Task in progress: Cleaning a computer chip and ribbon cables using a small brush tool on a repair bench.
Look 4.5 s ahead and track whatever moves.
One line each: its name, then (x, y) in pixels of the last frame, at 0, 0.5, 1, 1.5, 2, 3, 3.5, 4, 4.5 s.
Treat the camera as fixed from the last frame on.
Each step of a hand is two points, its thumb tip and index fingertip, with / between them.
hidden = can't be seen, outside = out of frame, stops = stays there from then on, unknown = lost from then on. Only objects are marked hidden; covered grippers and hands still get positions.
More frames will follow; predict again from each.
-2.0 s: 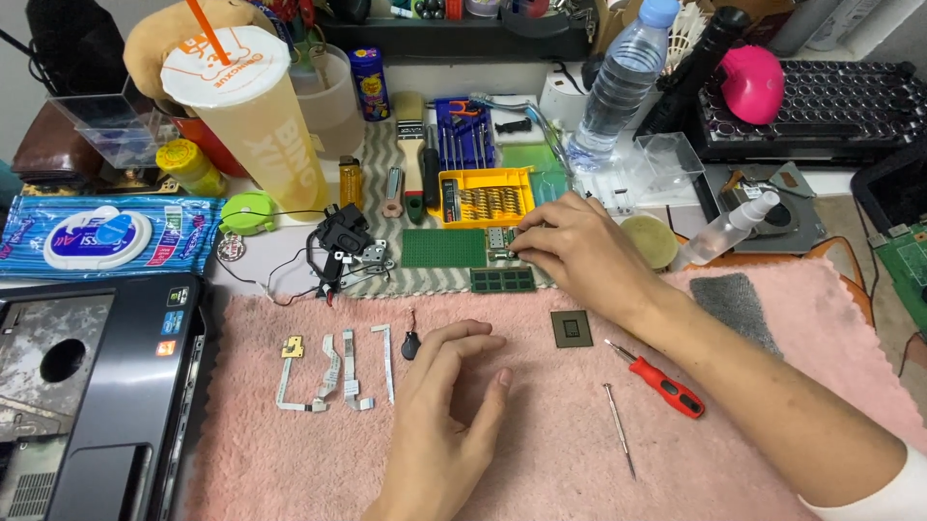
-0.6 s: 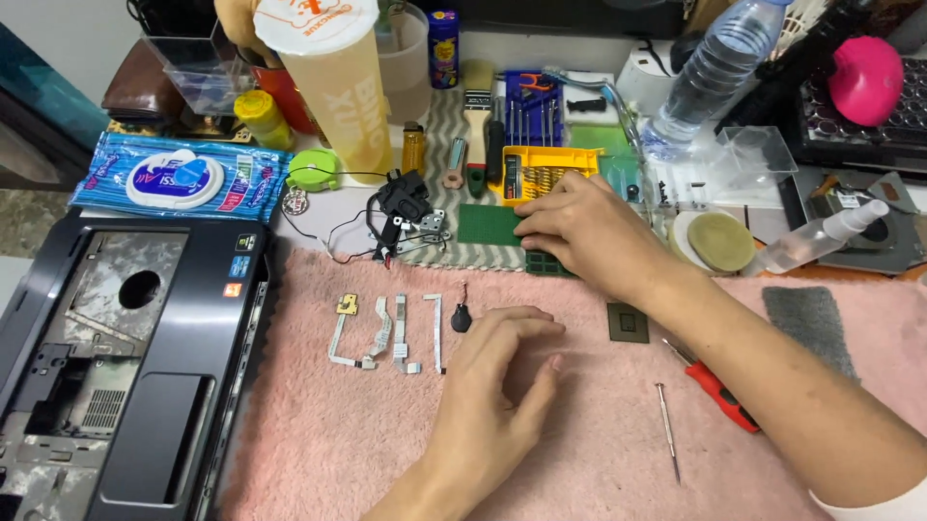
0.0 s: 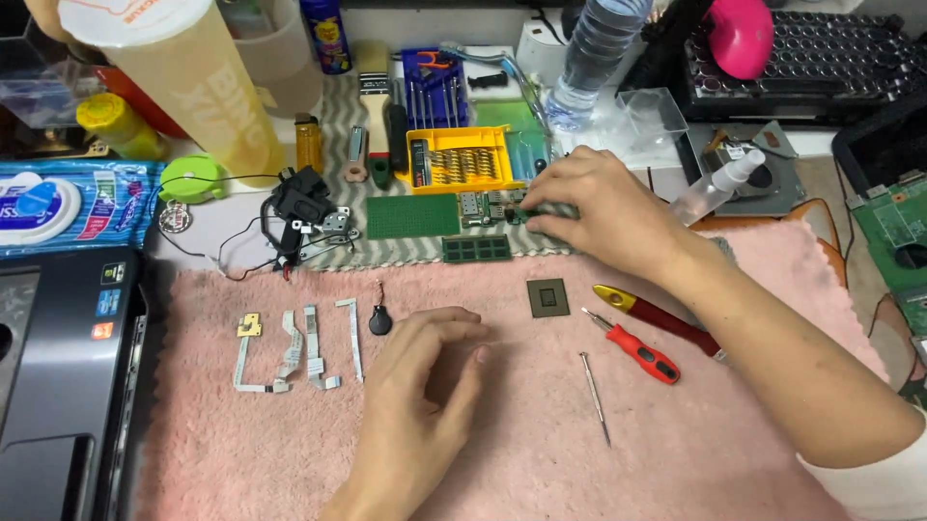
square CPU chip: (547, 298) (547, 298) (547, 298) (547, 298) (547, 298) (525, 370) (504, 365) stops
brush with red and gold handle: (659, 318) (659, 318) (659, 318) (659, 318) (659, 318) (659, 318) (659, 318) (680, 325) (794, 233)
green RAM module with black chips: (477, 249) (477, 249) (478, 246) (449, 247) (427, 250) stops
left hand: (483, 353)/(489, 340) (469, 346)/(479, 345) (485, 363)/(491, 358) (492, 369)/(498, 364) (496, 370)/(500, 368) (493, 356)/(547, 345) (490, 352)/(526, 341) (510, 371)/(529, 332) (495, 366)/(538, 356)
right hand: (526, 229)/(520, 206) (510, 240)/(507, 226) (485, 268)/(478, 243) (450, 268)/(449, 246) (506, 263)/(501, 250) (563, 396)/(554, 341) (682, 360)/(668, 338) (693, 343)/(673, 307) (764, 253)/(761, 267)

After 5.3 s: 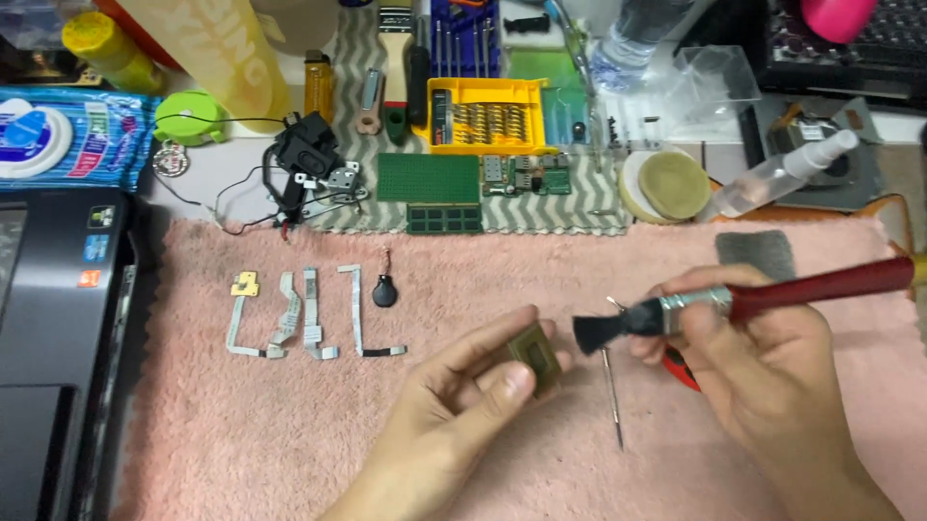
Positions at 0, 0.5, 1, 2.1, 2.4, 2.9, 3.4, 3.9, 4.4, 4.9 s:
square CPU chip: (533, 357) (547, 364) (540, 373) (547, 374) (548, 376) (552, 377) (550, 380) (552, 383) (554, 386) (559, 392)
brush with red and gold handle: (760, 300) (849, 311) outside outside outside outside outside hidden hidden outside
left hand: (526, 381)/(534, 312) (543, 399)/(538, 326) (547, 410)/(532, 332) (545, 407)/(537, 342) (546, 412)/(540, 343) (551, 415)/(543, 349) (547, 415)/(537, 347) (550, 421)/(540, 354) (548, 413)/(543, 360) (556, 421)/(548, 365)
right hand: (693, 315)/(675, 295) (671, 325)/(655, 317) (631, 365)/(613, 348) (637, 365)/(617, 342) (638, 373)/(615, 354) (646, 375)/(622, 347) (650, 381)/(633, 357) (661, 424)/(645, 388) (654, 407)/(641, 371) (652, 384)/(641, 357)

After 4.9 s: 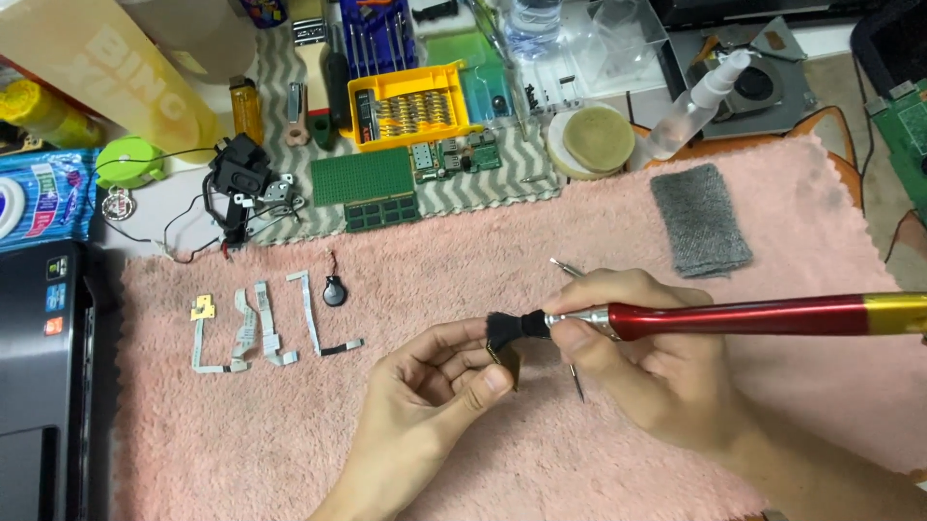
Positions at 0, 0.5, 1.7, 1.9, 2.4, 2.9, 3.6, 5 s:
square CPU chip: (503, 356) (504, 357) (507, 350) (508, 355) (507, 353) (497, 346) (494, 346) (485, 340)
brush with red and gold handle: (717, 318) (711, 319) (712, 312) (715, 293) (726, 289) (707, 297) (723, 304) (708, 292)
left hand: (503, 384)/(496, 334) (504, 385)/(499, 332) (506, 391)/(505, 327) (509, 393)/(508, 325) (511, 390)/(507, 325) (498, 384)/(493, 317) (496, 379)/(499, 326) (487, 376)/(477, 305)
right hand: (565, 329)/(556, 307) (563, 324)/(555, 300) (575, 325)/(567, 309) (578, 308)/(570, 288) (584, 299)/(569, 284) (573, 333)/(551, 320) (569, 327)/(552, 309) (563, 331)/(539, 317)

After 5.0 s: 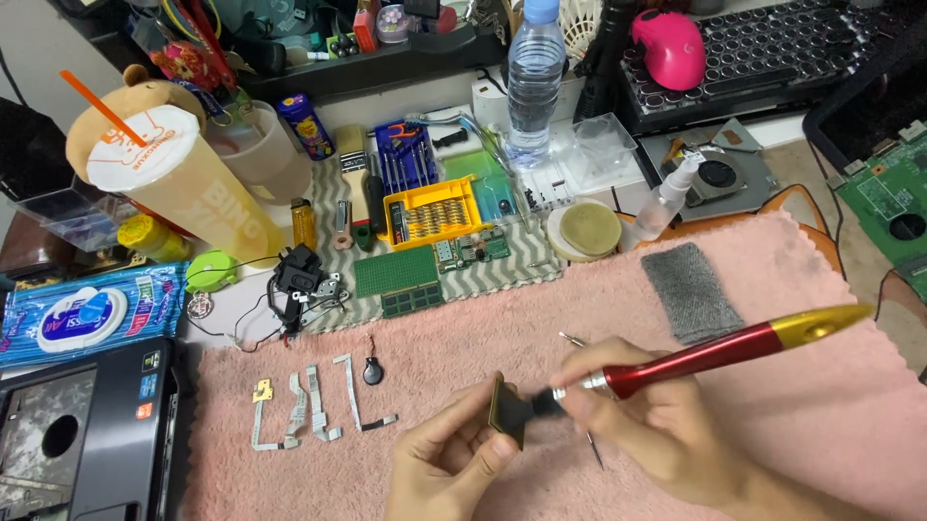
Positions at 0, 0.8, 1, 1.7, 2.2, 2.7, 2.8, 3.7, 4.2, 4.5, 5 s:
square CPU chip: (508, 412) (525, 426) (524, 426) (526, 424) (519, 420) (515, 435) (516, 431) stops
brush with red and gold handle: (688, 360) (716, 370) (716, 369) (714, 382) (693, 358) (687, 409) (691, 385) (695, 396) (685, 418) (684, 416) (682, 450)
left hand: (512, 446)/(500, 381) (528, 464)/(515, 396) (530, 464)/(519, 396) (534, 464)/(523, 400) (526, 461)/(516, 390) (523, 474)/(515, 404) (525, 470)/(515, 401) (526, 472)/(513, 410) (531, 474)/(519, 421) (529, 473)/(519, 425) (524, 469)/(513, 416)
right hand: (572, 400)/(551, 389) (588, 404)/(571, 389) (585, 392)/(568, 375) (591, 406)/(572, 390) (597, 384)/(581, 371) (609, 426)/(594, 413) (615, 393)/(606, 378) (624, 397)/(615, 384) (612, 427)/(607, 408) (612, 432)/(601, 408) (600, 472)/(583, 451)

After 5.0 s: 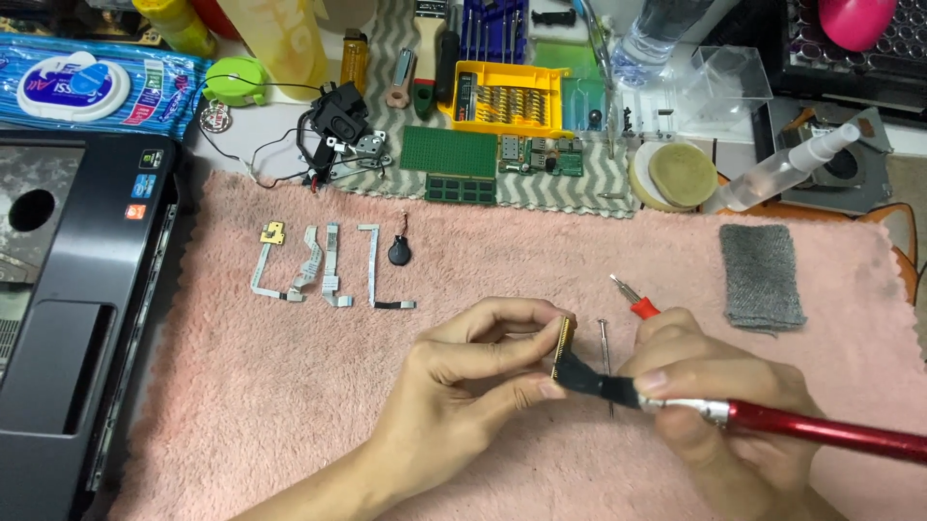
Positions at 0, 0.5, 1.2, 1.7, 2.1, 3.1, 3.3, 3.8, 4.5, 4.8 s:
square CPU chip: (563, 349) (568, 354) (568, 359) (560, 347) (542, 336) (537, 335) (531, 328) (534, 329) (550, 360) (549, 357)
brush with red and gold handle: (789, 426) (802, 417) (809, 375) (802, 366) (777, 321) (769, 310) (767, 324) (780, 331) (819, 359) (846, 404)
left hand: (560, 393)/(567, 336) (556, 393)/(564, 332) (564, 411)/(568, 327) (559, 392)/(557, 324) (545, 370)/(535, 306) (543, 371)/(529, 305) (538, 366)/(522, 299) (538, 360)/(524, 299) (551, 384)/(550, 334) (530, 350)/(571, 347)
right hand: (668, 420)/(650, 394) (684, 426)/(652, 404) (686, 354)/(676, 335) (666, 337)/(653, 316) (647, 317)/(625, 304) (639, 324)/(618, 312) (642, 343)/(615, 334) (648, 342)/(619, 324) (658, 361)/(637, 342) (663, 382)/(650, 353)

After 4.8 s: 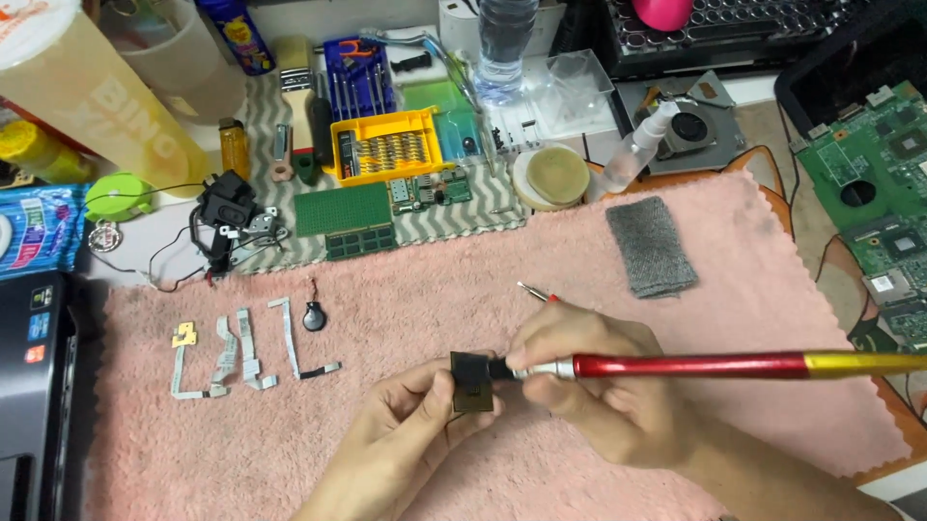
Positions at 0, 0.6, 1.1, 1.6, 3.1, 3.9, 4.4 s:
brush with red and gold handle: (681, 366) (674, 421) (647, 439) (649, 387) (639, 416) (653, 362) (642, 371)
left hand: (446, 383)/(494, 365) (448, 383)/(491, 381) (451, 379)/(489, 380) (453, 380)/(492, 373) (438, 377)/(492, 374) (446, 363)/(496, 360) (444, 365)/(488, 355)
right hand: (537, 389)/(526, 363) (533, 432)/(516, 401) (529, 457)/(504, 421) (541, 386)/(531, 358) (532, 429)/(514, 401) (512, 386)/(501, 378) (507, 407)/(493, 394)

